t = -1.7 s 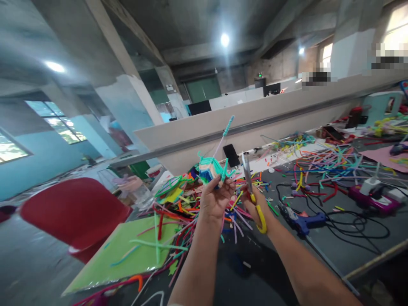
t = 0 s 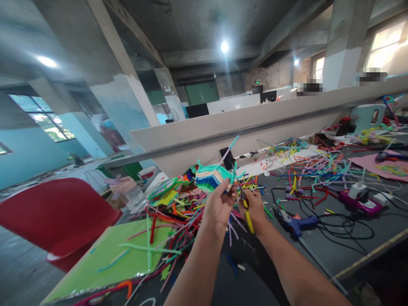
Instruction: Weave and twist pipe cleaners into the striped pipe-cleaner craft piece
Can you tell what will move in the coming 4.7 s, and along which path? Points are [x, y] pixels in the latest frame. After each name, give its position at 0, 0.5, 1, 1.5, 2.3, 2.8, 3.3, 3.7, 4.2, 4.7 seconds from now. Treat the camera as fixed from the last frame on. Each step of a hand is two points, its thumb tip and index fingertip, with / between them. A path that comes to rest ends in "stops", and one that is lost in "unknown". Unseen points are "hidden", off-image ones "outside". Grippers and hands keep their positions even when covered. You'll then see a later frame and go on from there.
striped pipe-cleaner craft piece: [212, 178] [211, 178] [202, 178] [199, 169] [228, 180] [239, 184] [236, 187] [243, 182] [239, 186] [231, 192]
yellow-handled scissors: [244, 202] [245, 203] [247, 205] [237, 214] [240, 225] stops
left hand: [229, 181]/[229, 182] [230, 180]/[230, 182] [224, 178]/[220, 179] [223, 181]/[218, 179] [236, 187]/[239, 196] [219, 184]/[215, 176] [227, 187]/[227, 186] [220, 178]/[224, 183] [226, 199]/[223, 205] [218, 202]/[217, 206]

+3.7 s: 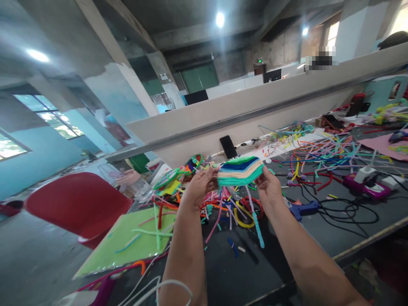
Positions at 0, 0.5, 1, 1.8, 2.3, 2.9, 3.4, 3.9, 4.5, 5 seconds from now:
striped pipe-cleaner craft piece: [240, 171] [237, 175] [229, 181] [225, 193] [234, 178] [226, 179] [223, 182] [225, 182] [238, 171] [238, 171]
left hand: [215, 167]/[221, 172] [224, 188]/[221, 193] [215, 191]/[215, 195] [210, 196]/[214, 198] [216, 193]/[225, 193] [227, 192]/[225, 196] [225, 197]/[226, 202] [229, 198]/[234, 201] [202, 208]/[203, 207] [202, 205]/[203, 205]
right hand: [264, 167]/[264, 170] [258, 170]/[259, 175] [249, 176]/[249, 178] [238, 183]/[239, 187] [250, 173]/[250, 177] [258, 170]/[251, 170] [229, 193]/[230, 196] [230, 196]/[233, 199] [241, 184]/[243, 183] [242, 184]/[244, 183]

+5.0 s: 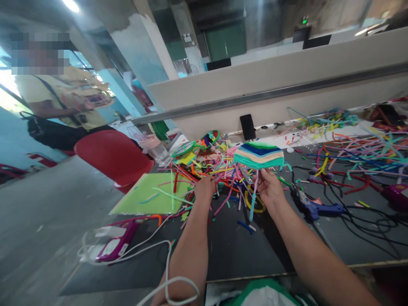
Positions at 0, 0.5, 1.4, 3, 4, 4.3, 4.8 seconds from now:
striped pipe-cleaner craft piece: [259, 155] [265, 154] [267, 152] [293, 145] [287, 143] [287, 144] [291, 143]
light blue pipe cleaner: hidden hidden hidden hidden [163, 136] [248, 161] [283, 165]
left hand: [214, 181]/[216, 181] [195, 162]/[194, 162] [192, 184]/[192, 179] unknown
right hand: [261, 169]/[262, 169] [266, 168]/[266, 167] [268, 167]/[270, 166] [289, 160]/[291, 160] [281, 161]/[285, 157] [278, 163]/[284, 158] [284, 161]/[288, 159]

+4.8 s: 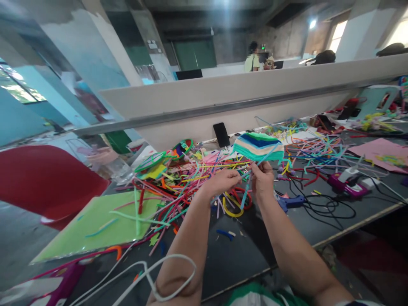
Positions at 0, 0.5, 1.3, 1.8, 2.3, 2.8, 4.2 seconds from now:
light blue pipe cleaner: [254, 167] [219, 186] [239, 194] [190, 157] [205, 157] [240, 163] [258, 164]

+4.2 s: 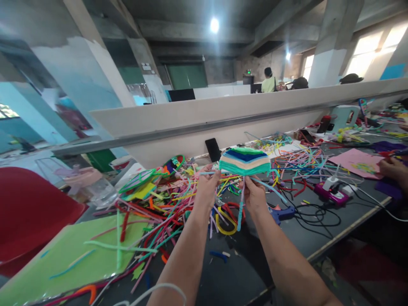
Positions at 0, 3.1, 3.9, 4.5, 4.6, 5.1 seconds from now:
striped pipe-cleaner craft piece: [245, 162] [234, 179] [240, 181] [233, 178] stops
light blue pipe cleaner: [249, 178] [249, 174] [254, 175] [247, 181] [242, 183] [238, 182]
left hand: [221, 171]/[218, 170] [242, 193]/[240, 197] [247, 195]/[246, 201] [240, 190]/[238, 195] stops
right hand: [245, 177]/[246, 176] [247, 177]/[245, 178] [255, 175]/[252, 175] [247, 179]/[242, 173] [243, 181]/[239, 176] [244, 187]/[237, 174]

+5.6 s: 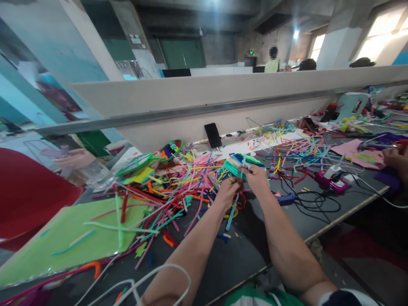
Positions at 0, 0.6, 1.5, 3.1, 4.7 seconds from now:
striped pipe-cleaner craft piece: [240, 166] [239, 166] [233, 163] [227, 173] [231, 171]
left hand: [244, 181]/[243, 185] [245, 181]/[242, 185] [239, 176]/[238, 178] [225, 174]/[221, 170] [232, 177]/[228, 180]
right hand: [242, 168]/[238, 168] [245, 167]/[242, 169] [237, 172]/[237, 172] [238, 176]/[238, 177] [242, 175]/[240, 175]

